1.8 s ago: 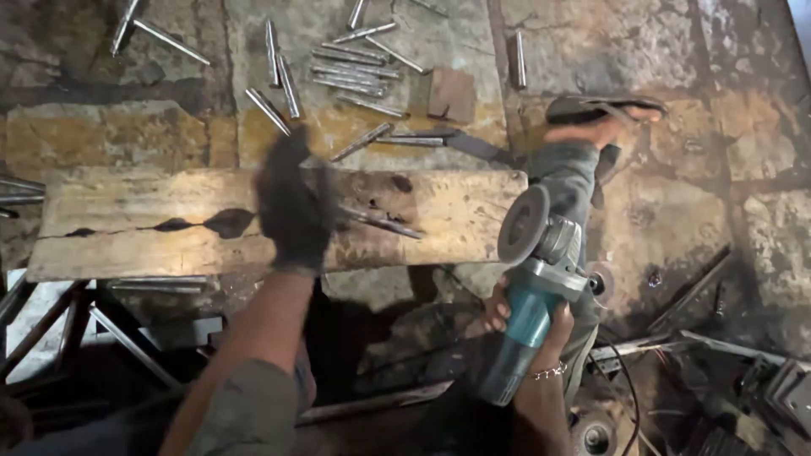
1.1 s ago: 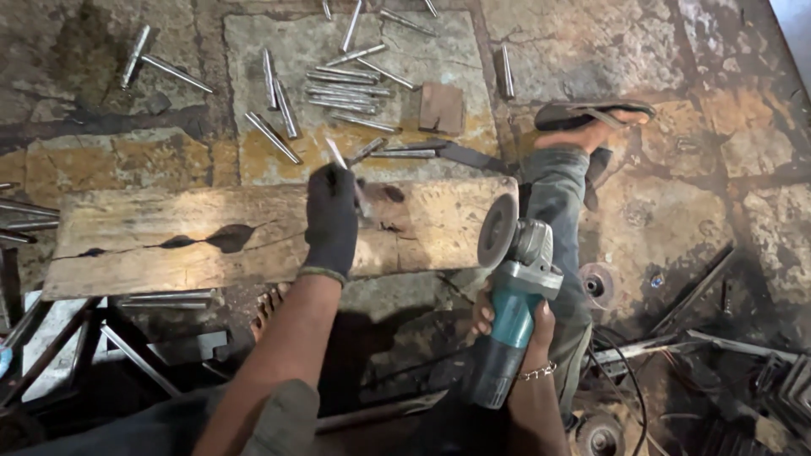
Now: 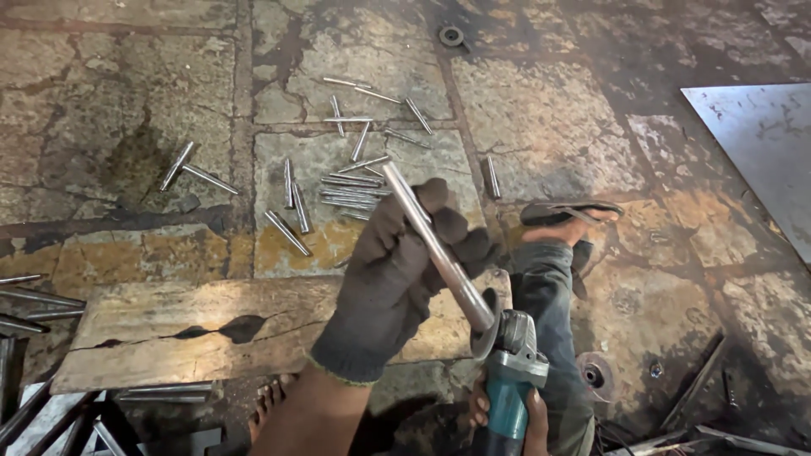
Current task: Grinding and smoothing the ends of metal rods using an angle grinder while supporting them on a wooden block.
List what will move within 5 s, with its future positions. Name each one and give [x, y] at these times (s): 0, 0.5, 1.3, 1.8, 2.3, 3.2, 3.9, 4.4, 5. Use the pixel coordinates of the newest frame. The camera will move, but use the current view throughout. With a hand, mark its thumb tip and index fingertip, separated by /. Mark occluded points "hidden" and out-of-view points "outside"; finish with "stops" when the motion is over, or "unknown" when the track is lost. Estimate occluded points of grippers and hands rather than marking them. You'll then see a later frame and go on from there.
teal angle grinder: [512, 383] [509, 378] [510, 382] [501, 377] [460, 351] [406, 337] [407, 348] [421, 332] [411, 327]
shiny metal rod: [435, 244] [438, 258] [431, 244] [368, 308] [339, 308] [344, 294] [350, 302] [346, 316] [343, 305]
left hand: [410, 243]/[443, 195] [434, 269]/[441, 201] [430, 229]/[439, 204] [361, 304]/[367, 302] [328, 288]/[309, 263] [332, 269]/[317, 239] [340, 278]/[322, 245] [336, 302]/[317, 267] [334, 292]/[317, 259]
right hand: [538, 391]/[482, 375] [536, 387]/[481, 370] [537, 390]/[482, 374] [525, 379]/[474, 364] [463, 349]/[455, 342] [383, 345]/[403, 324] [383, 357]/[402, 338] [399, 335]/[416, 326] [387, 337]/[410, 321]

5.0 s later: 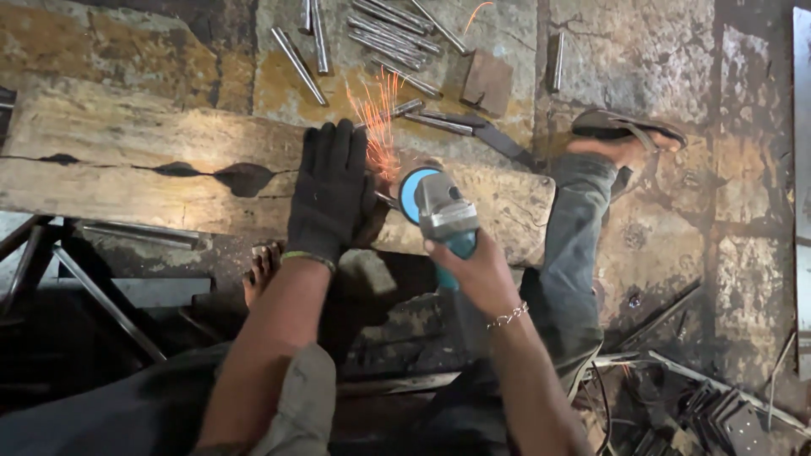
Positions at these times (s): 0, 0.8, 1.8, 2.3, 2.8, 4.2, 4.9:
teal angle grinder: [454, 241] [454, 235] [449, 246] [446, 251] [463, 261] [457, 262] [467, 269]
shiny metal rod: [381, 198] [375, 195] hidden hidden [395, 175] [393, 173] [386, 202]
left hand: [370, 178]/[358, 129] [360, 174]/[346, 130] [372, 174]/[366, 124] [387, 146]/[393, 96] [392, 129]/[399, 96] [399, 129]/[413, 86] [381, 178]/[397, 137]
right hand: [429, 247]/[448, 233] [432, 237]/[445, 229] [422, 259]/[447, 237] [427, 266]/[447, 240] [443, 277]/[459, 252] [444, 282]/[462, 246] [449, 277]/[457, 266]

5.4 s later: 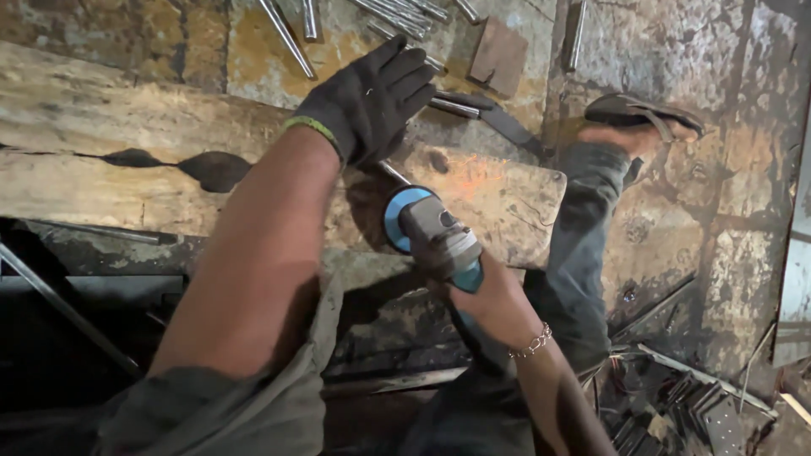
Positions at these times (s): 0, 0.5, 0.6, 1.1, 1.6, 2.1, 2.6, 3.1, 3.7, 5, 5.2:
teal angle grinder: [459, 266] [483, 277] [483, 263] [449, 231] [435, 234] [457, 251] [452, 242] [439, 255] [454, 245] [450, 243] [444, 244]
shiny metal rod: [387, 167] [372, 166] [371, 170] [378, 161] [384, 154] [361, 177] [373, 175] [385, 160] [371, 183] [357, 176] [363, 170]
left hand: [397, 126]/[421, 80] [369, 110]/[359, 65] [360, 125]/[355, 87] [363, 138]/[358, 91] [378, 105]/[375, 62] [350, 144]/[357, 100] [371, 146]/[388, 91] [395, 116]/[417, 72] [364, 157]/[382, 108] [351, 149]/[369, 101] [359, 140]/[377, 90]
right hand: [444, 288]/[459, 245] [458, 293]/[471, 270] [458, 274]/[473, 253] [425, 243]/[444, 224] [410, 259]/[437, 215] [431, 266]/[451, 238] [432, 261]/[446, 244] [412, 279]/[444, 234] [434, 254]/[447, 242] [430, 252]/[440, 236] [424, 257]/[436, 240]

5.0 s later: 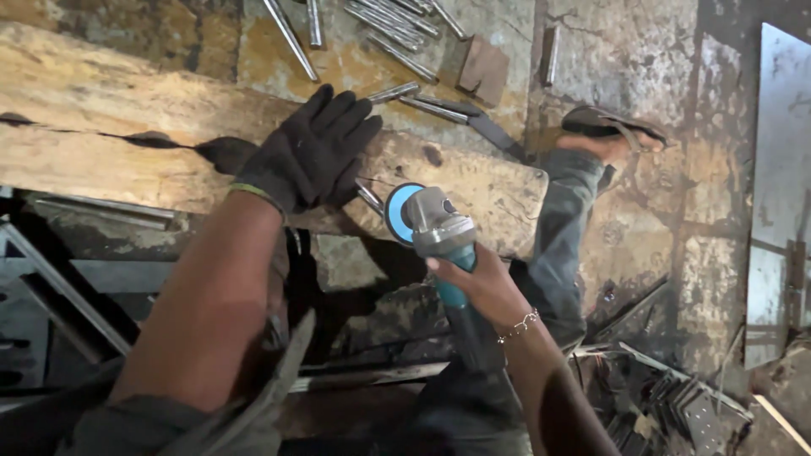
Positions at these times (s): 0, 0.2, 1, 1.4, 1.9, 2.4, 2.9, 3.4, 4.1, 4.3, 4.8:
teal angle grinder: [452, 256] [447, 257] [436, 288] [459, 268] [453, 267] [441, 284] [463, 261] [453, 267] [462, 264] [459, 239] [449, 247]
shiny metal rod: [362, 191] [368, 186] [383, 180] [366, 198] [383, 181] [392, 177] [371, 189] [380, 172] [377, 188] [379, 190] [386, 170]
left hand: [357, 165]/[375, 120] [365, 156]/[382, 109] [393, 116]/[407, 83] [359, 167]/[374, 120] [387, 139]/[407, 90] [404, 125]/[421, 79] [366, 160]/[379, 109] [387, 122]/[406, 74] [376, 154]/[392, 101] [374, 163]/[383, 104] [399, 137]/[414, 77]
right hand: [433, 265]/[442, 249] [427, 270]/[438, 253] [418, 313]/[441, 270] [436, 279]/[449, 261] [435, 289]/[448, 259] [428, 305]/[453, 261] [441, 273]/[454, 257] [437, 289]/[454, 255] [440, 277]/[455, 256] [437, 251]/[447, 239] [431, 265]/[446, 237]

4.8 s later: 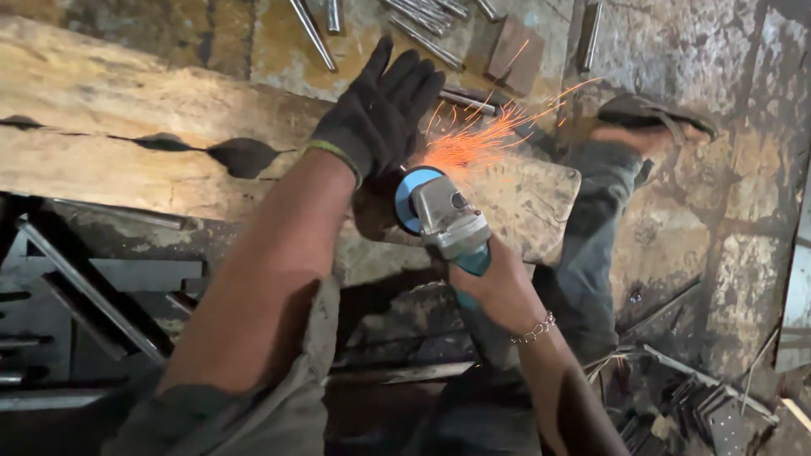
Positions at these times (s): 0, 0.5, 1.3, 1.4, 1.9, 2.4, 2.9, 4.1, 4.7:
teal angle grinder: [465, 250] [449, 272] [478, 248] [476, 242] [469, 239] [479, 263] [541, 310] [540, 315] [546, 319]
shiny metal rod: [403, 167] [405, 169] [384, 173] [386, 176] [394, 157] [408, 150] [437, 154] [584, 67] [573, 57]
left hand: [419, 133]/[437, 71] [415, 118]/[436, 68] [380, 163]/[396, 108] [377, 162]/[397, 112] [405, 111]/[407, 64] [407, 85]/[396, 73] [416, 171]/[415, 156] [571, 46]/[593, 9] [555, 40]/[577, 2]
right hand: [446, 268]/[463, 238] [435, 293]/[463, 253] [454, 257]/[466, 243] [452, 251]/[465, 237] [442, 250]/[462, 227] [456, 278]/[468, 253] [577, 316]/[506, 292] [571, 328]/[506, 303] [579, 328]/[516, 301]

